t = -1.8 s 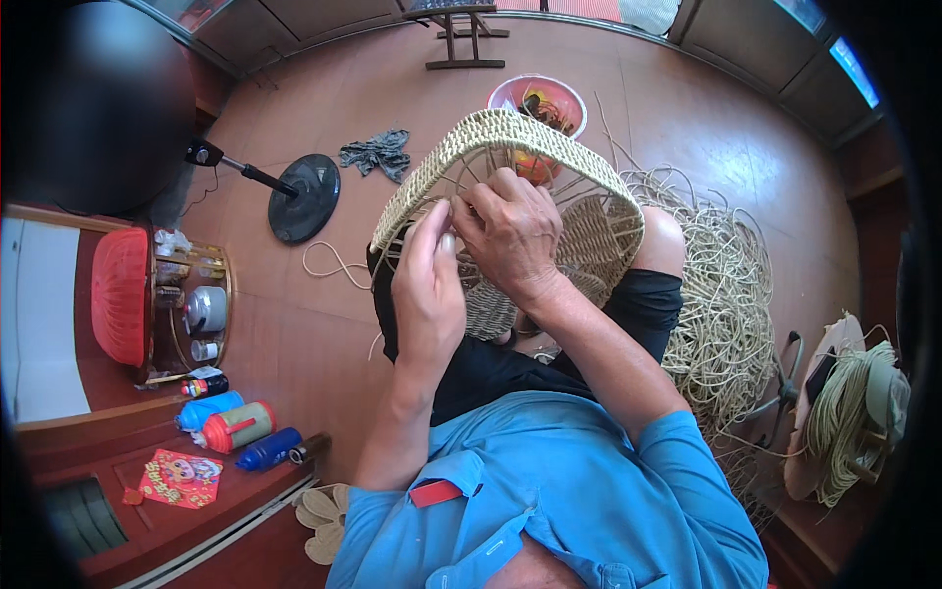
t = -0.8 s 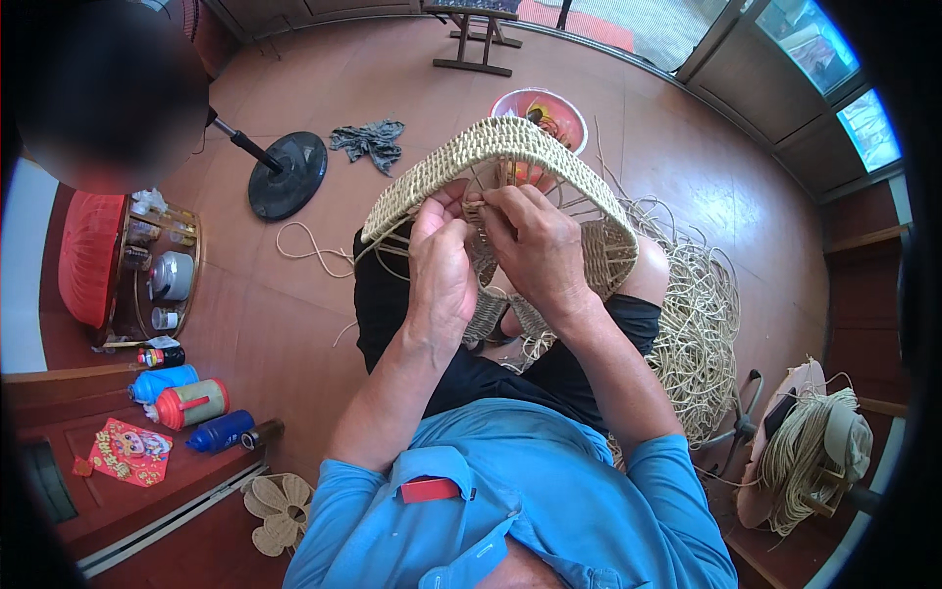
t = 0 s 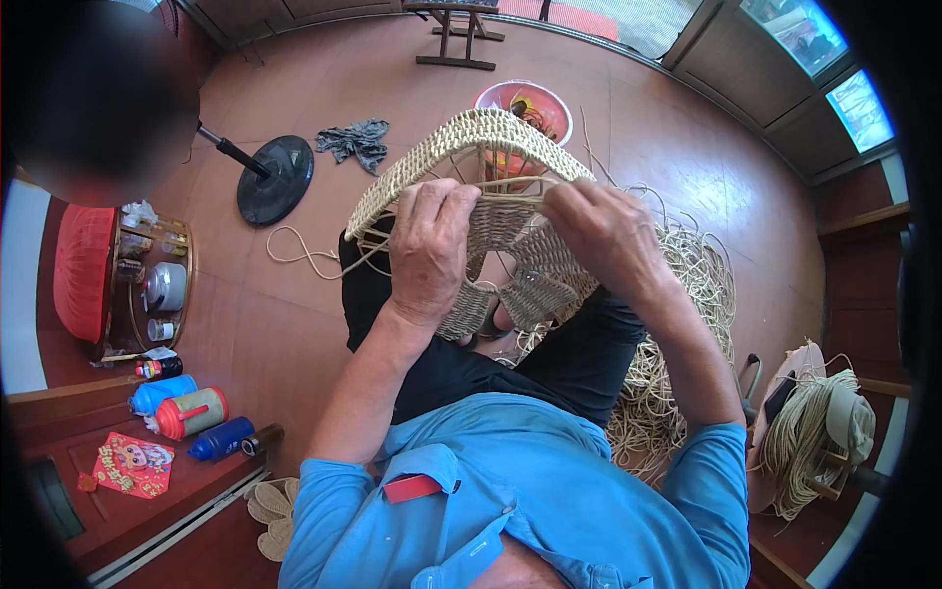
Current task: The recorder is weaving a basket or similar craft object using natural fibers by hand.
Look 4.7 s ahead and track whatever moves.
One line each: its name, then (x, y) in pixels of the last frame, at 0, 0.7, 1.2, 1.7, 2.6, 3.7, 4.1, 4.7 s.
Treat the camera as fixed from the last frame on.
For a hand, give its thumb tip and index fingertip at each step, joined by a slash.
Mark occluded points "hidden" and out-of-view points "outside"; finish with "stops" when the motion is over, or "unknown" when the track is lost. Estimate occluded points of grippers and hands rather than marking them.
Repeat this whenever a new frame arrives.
straw weaving strand: (512, 184) (532, 151) (530, 194) (539, 177) (658, 242) (598, 212) (599, 213) (552, 198)
left hand: (466, 206)/(474, 189) (492, 195)/(494, 181) (490, 200)/(493, 187) (503, 203)/(505, 190) (538, 192)/(527, 193) (507, 188)/(516, 149) (522, 187)/(521, 127) (533, 205)/(521, 180)
right hand: (552, 211)/(561, 205) (536, 201)/(536, 155) (514, 190)/(541, 124) (578, 202)/(572, 183) (732, 264)/(735, 256) (531, 192)/(528, 187) (532, 191)/(536, 185) (537, 199)/(546, 193)

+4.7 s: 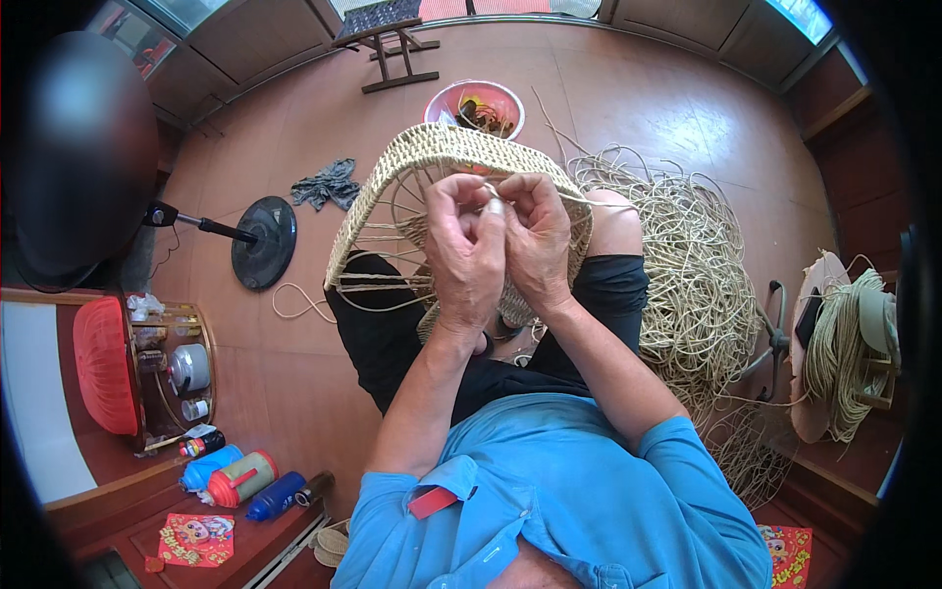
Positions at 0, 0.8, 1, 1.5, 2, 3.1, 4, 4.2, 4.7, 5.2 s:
woven wire-frame basket: (468, 228) (465, 228) (455, 232) (455, 224) (454, 235) stops
straw weaving strand: (508, 191) (400, 187) (452, 139) (459, 134) (470, 144) (299, 324) (409, 198) (413, 211) (411, 213) (415, 219)
left hand: (490, 205)/(472, 184) (351, 177)/(354, 168) (396, 125)/(401, 112) (428, 202)/(386, 154) (427, 217)/(393, 178) (214, 368)/(220, 366) (410, 228)/(416, 199) (422, 230)/(423, 197) (412, 249)/(406, 211) (407, 249)/(402, 213)
right hand: (494, 196)/(502, 188) (469, 236)/(449, 199) (458, 254)/(443, 197) (449, 237)/(441, 192) (452, 237)/(445, 201) (407, 221)/(421, 223) (428, 211)/(424, 195) (429, 213)/(422, 194) (424, 215)/(427, 202) (435, 228)/(442, 214)

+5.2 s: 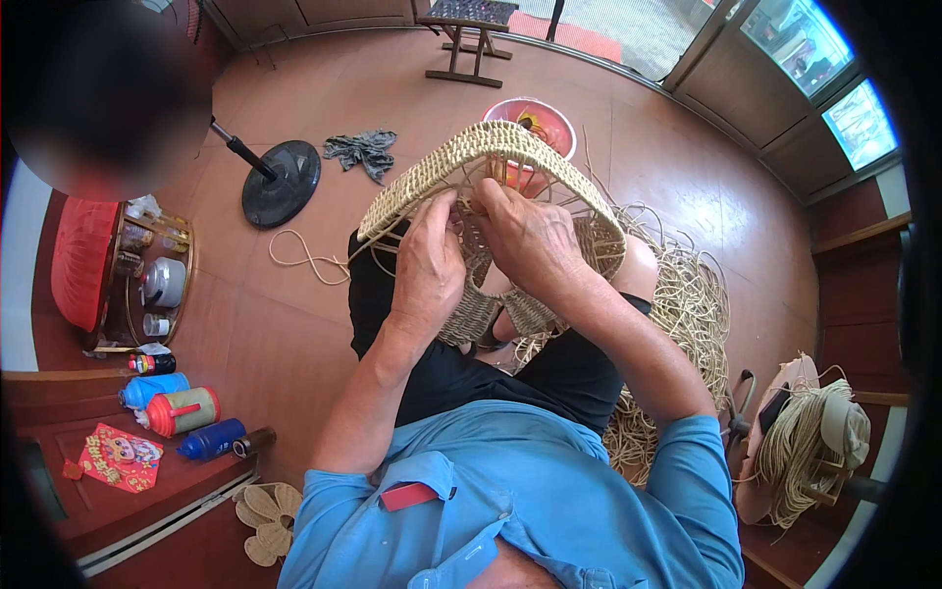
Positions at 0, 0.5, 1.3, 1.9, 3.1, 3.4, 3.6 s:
woven wire-frame basket: (497, 228) (498, 227) (501, 224) (499, 224) (506, 231) (518, 231) (536, 232)
straw weaving strand: (465, 203) (525, 186) (542, 146) (504, 166) (642, 241) stops
left hand: (447, 228)/(454, 194) (482, 205)/(490, 192) (505, 185)/(503, 178) (506, 197)/(506, 187) (542, 199)/(534, 197) (539, 190)/(527, 190) (541, 192)/(528, 193)
right hand: (482, 218)/(492, 207) (573, 207)/(564, 194) (542, 191)/(551, 156) (525, 190)/(570, 134) (751, 260)/(752, 248) (754, 327)/(742, 303) (731, 576)/(714, 563)

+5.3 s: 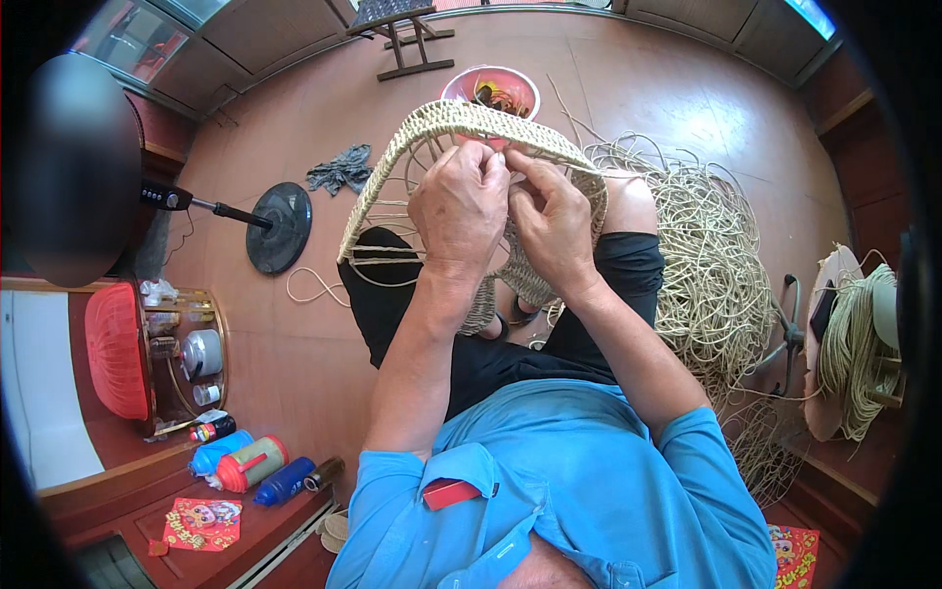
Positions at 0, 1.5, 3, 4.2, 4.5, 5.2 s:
straw weaving strand: (589, 171) (577, 167) (451, 187) (369, 163) (309, 133) (431, 76)
left hand: (496, 157)/(486, 164) (479, 170)/(471, 161) (433, 215)/(428, 212) (319, 173)/(305, 172) (281, 141)/(265, 145) outside
right hand: (517, 183)/(511, 151) (498, 157)/(483, 153) (505, 192)/(492, 165) (486, 204)/(459, 170) (481, 199)/(460, 165) (467, 218)/(462, 150)

